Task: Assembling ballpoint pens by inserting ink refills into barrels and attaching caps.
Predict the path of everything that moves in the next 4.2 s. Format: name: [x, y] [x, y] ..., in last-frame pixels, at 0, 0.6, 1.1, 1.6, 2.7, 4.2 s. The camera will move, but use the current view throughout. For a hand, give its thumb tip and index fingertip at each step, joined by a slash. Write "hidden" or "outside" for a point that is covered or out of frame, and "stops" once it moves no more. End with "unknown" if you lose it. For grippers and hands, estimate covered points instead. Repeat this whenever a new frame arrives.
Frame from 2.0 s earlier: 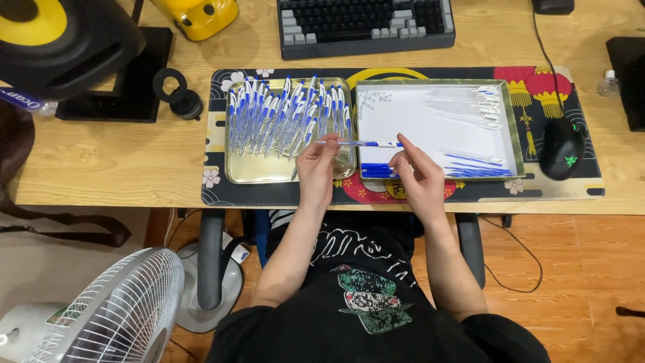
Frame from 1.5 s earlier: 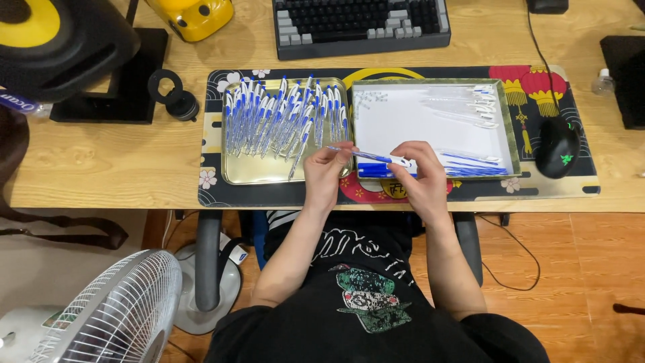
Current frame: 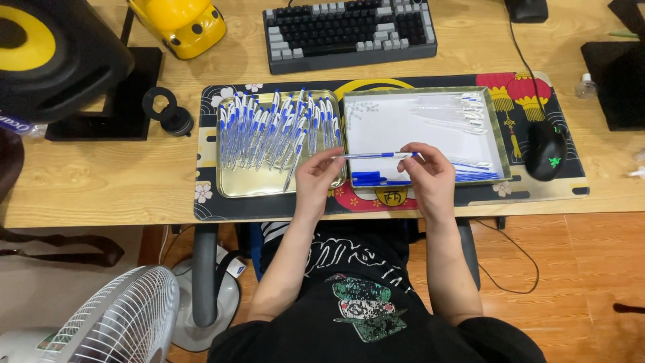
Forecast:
clear pen with blue and white top: [375, 155] [378, 158] [293, 141] hidden hidden hidden
clear pen barrel with white clip: hidden hidden hidden hidden [314, 148] [330, 145]
left hand: [344, 160]/[341, 146] [354, 169]/[357, 158] [296, 154]/[292, 144] [312, 149]/[309, 139] [323, 146]/[324, 150] [340, 145]/[334, 140]
right hand: [406, 161]/[409, 148] [412, 159]/[416, 143] [422, 152]/[421, 139] [447, 131]/[449, 126] [361, 151]/[349, 137] [398, 119]/[397, 114]

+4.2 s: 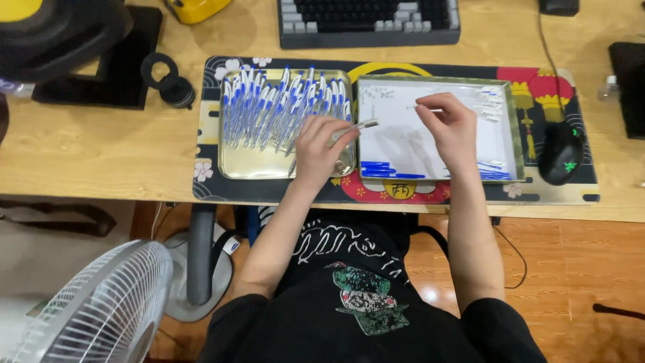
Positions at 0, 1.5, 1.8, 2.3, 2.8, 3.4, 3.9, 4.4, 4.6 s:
thin blue ink refill: hidden hidden [472, 158] [474, 137] [424, 149] [424, 121] [430, 138] [416, 137] [384, 135]
right hand: [419, 107]/[419, 102] [462, 151]/[461, 152] [461, 165]/[465, 163] [473, 141]/[475, 135] [414, 150]/[417, 144] [433, 131]/[416, 123] [443, 139]/[427, 134] [425, 133]/[411, 134] [390, 135]/[382, 127]

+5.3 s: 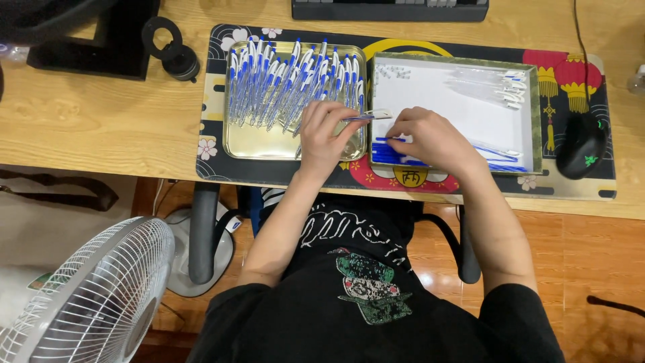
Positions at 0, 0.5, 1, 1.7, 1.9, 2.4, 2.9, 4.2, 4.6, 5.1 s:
clear pen barrel with white clip: [355, 118] [357, 118] [356, 117] [357, 116] [359, 116] [361, 117] [362, 117] [392, 125] [390, 114] [387, 119]
blue pen cap piece: [395, 139] [417, 113] [413, 115] [412, 114] [413, 113] [407, 111] [399, 114] hidden hidden hidden
right hand: [391, 144]/[391, 137] [410, 115]/[417, 105] [403, 118]/[406, 108] [406, 116]/[405, 108] [405, 116]/[405, 106] [417, 118]/[416, 99] [400, 126]/[402, 103] [406, 133]/[406, 121] [436, 124]/[435, 108] [427, 134]/[429, 114]

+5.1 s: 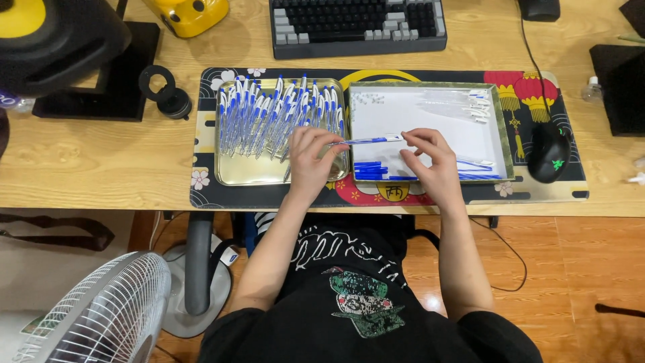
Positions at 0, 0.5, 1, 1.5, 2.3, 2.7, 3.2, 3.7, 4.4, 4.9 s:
clear pen barrel with white clip: [365, 140] [370, 149] [371, 147] [365, 137] [367, 148] [245, 120] hidden hidden hidden hidden
clear pen barrel with white clip: hidden hidden hidden hidden hidden hidden hidden [458, 108] [353, 143] [311, 133]
left hand: [348, 145]/[342, 140] [354, 151]/[348, 145] [352, 149]/[347, 145] [344, 142]/[338, 138] [347, 145]/[343, 140] [259, 118]/[250, 121] [290, 112]/[288, 117] [293, 114]/[292, 119] [353, 147]/[355, 140] [331, 133]/[323, 132]
right hand: [402, 151]/[402, 133] [384, 156]/[384, 144] [386, 151]/[389, 136] [406, 141]/[407, 130] [385, 151]/[387, 144] [410, 143]/[410, 135] [449, 118]/[446, 107] [450, 115]/[453, 107] [359, 165]/[357, 150] [382, 111]/[380, 102]

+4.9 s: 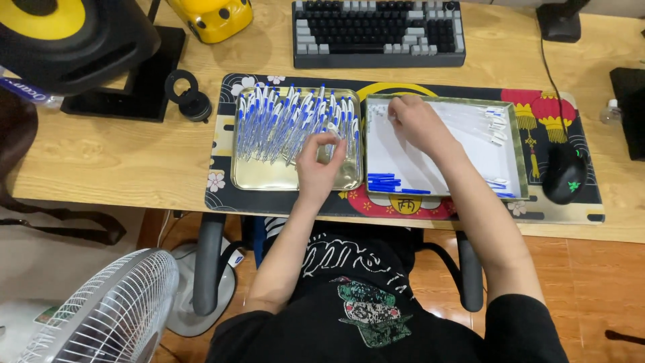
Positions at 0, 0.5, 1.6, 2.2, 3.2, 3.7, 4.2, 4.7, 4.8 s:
clear pen barrel with white clip: [326, 142] [343, 147] [358, 155] stops
small metal spring: [390, 114] [402, 116] [384, 153] [387, 156] [392, 156] [394, 154] hidden hidden hidden
left hand: [346, 143]/[338, 141] [355, 148]/[351, 144] [364, 157]/[372, 148] [365, 161]/[370, 147] [366, 160]/[365, 152] stops
right hand: [396, 123]/[394, 114] [408, 127]/[403, 118] [393, 157]/[390, 149] [395, 155]/[393, 149] [398, 157]/[397, 152] [398, 156]/[396, 151] [391, 158]/[386, 153] [482, 180]/[481, 181] [481, 182]/[484, 183]

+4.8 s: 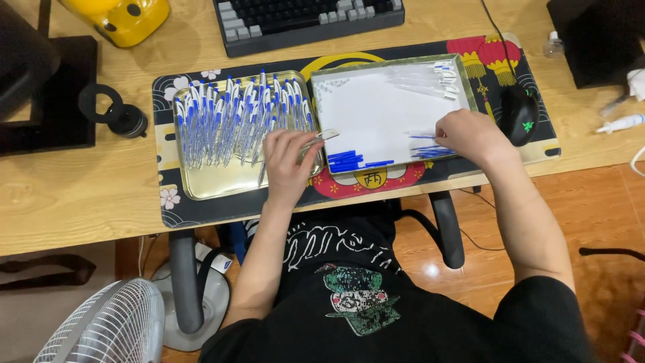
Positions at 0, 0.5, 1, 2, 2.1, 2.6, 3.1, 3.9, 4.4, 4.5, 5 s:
thin blue ink refill: [441, 136] [437, 132] [431, 103] [432, 103] [433, 103] [422, 130] [399, 120] [377, 117] [315, 142] stops
right hand: [439, 141]/[443, 141] [430, 138]/[433, 128] [430, 112]/[431, 104] [425, 115]/[428, 111] [426, 114]/[427, 103] [417, 131]/[422, 125] [400, 123]/[393, 111] [371, 123]/[368, 117] [350, 139]/[348, 133] [347, 148]/[345, 145] [340, 158]/[339, 152]

